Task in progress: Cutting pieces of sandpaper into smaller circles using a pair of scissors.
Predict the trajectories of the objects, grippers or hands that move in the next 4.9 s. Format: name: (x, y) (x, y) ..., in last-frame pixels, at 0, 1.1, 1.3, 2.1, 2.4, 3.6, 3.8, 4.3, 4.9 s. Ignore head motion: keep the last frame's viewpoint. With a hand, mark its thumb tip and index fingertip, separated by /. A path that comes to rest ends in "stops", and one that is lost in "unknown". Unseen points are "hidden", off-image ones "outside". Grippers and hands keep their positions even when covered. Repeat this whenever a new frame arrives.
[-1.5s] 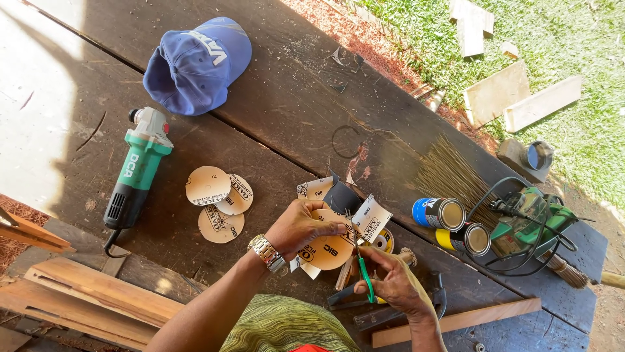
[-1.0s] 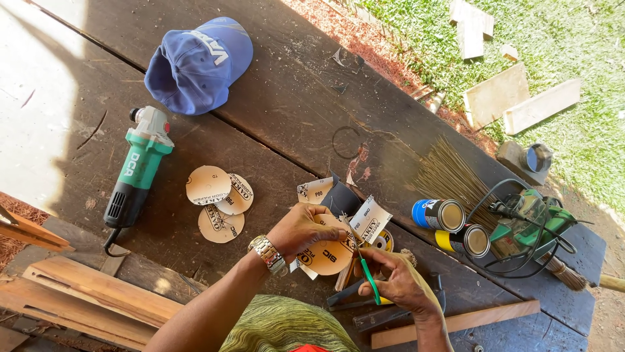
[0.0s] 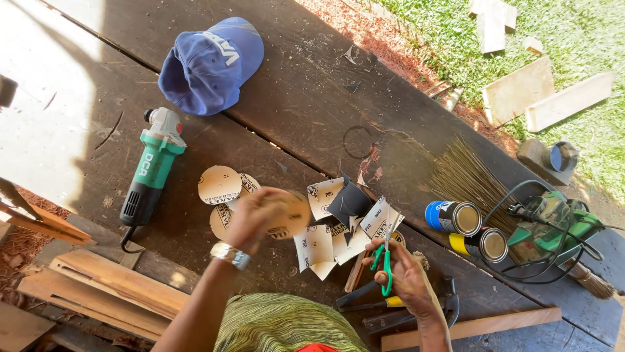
green-handled scissors: (385, 251) (360, 268) (354, 266) (363, 257) stops
round sandpaper disc: (285, 214) (220, 182) stops
tan P80 sandpaper piece: (314, 248) (331, 232) (337, 235) (342, 234) (344, 231) (338, 233) stops
left hand: (284, 205)/(289, 196) (316, 222)/(315, 214) (332, 212)/(328, 205) (345, 223)/(336, 200) (345, 222)/(339, 200) (346, 224)/(336, 194) (346, 224)/(336, 195) (348, 226)/(339, 197) (347, 230)/(341, 202)
right hand: (374, 274)/(373, 243) (349, 289)/(352, 259) (344, 291)/(344, 256) (355, 281)/(355, 247) (354, 281)/(355, 247) (357, 279)/(356, 244) (357, 279)/(359, 244) (358, 284)/(361, 247) (361, 283)/(362, 247)

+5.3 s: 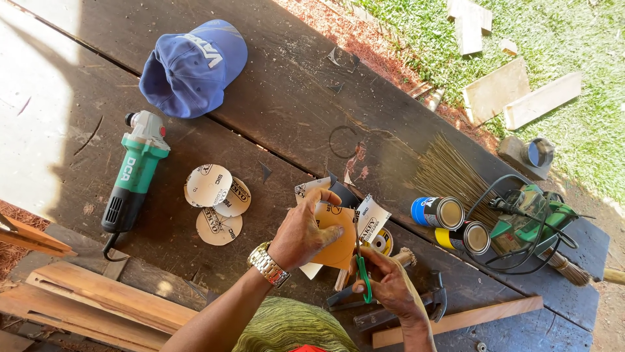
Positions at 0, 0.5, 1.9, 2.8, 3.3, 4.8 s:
tan P80 sandpaper piece: (333, 237) (332, 240) (331, 247) (326, 252) (323, 250) (331, 219)
left hand: (341, 231)/(335, 204) (342, 236)/(338, 205) (343, 246)/(340, 208) (338, 250)/(332, 234) (336, 252)/(335, 234) (326, 202)/(329, 205)
right hand: (354, 286)/(355, 248) (358, 288)/(354, 251) (364, 291)/(358, 253) (365, 295)/(358, 257) (363, 291)/(359, 255) (349, 278)/(346, 243)

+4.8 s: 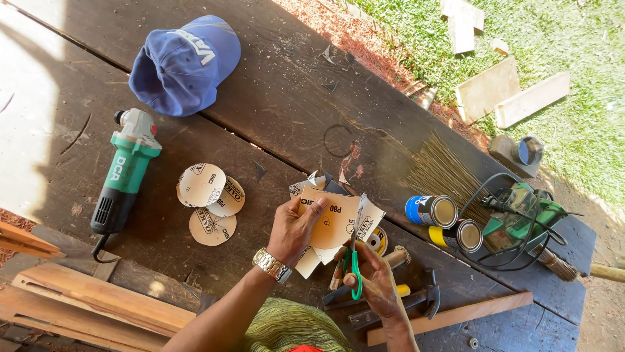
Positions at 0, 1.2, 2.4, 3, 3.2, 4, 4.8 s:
tan P80 sandpaper piece: (329, 218) (330, 220) (332, 226) (328, 227) (330, 231) (329, 235) (327, 238)
left hand: (324, 201)/(327, 204) (325, 202)/(328, 204) (332, 209)/(334, 214) (330, 210)/(333, 211) (333, 212)/(334, 215) (336, 217)/(335, 215) (337, 220)/(336, 221)
right hand: (347, 276)/(343, 242) (342, 276)/(346, 244) (353, 281)/(354, 245) (355, 282)/(353, 246) (358, 283)/(354, 247) (361, 286)/(354, 250) (365, 279)/(356, 248)

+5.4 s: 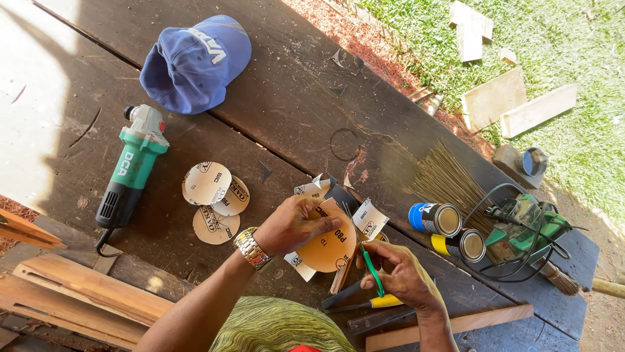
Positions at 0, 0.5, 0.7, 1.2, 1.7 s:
green-handled scissors: (364, 251) (369, 235) (362, 232) (366, 247) (359, 251)
tan P80 sandpaper piece: (326, 240) (325, 236) (335, 230) (340, 222) (341, 220)
left hand: (339, 225)/(337, 225) (325, 235)/(336, 221) (337, 224)/(336, 200) (346, 218)/(340, 201) (348, 219)/(340, 208)
right hand: (363, 282)/(357, 250) (354, 261)/(358, 229) (343, 253)/(351, 229) (355, 273)/(355, 242) (352, 277)/(350, 244)

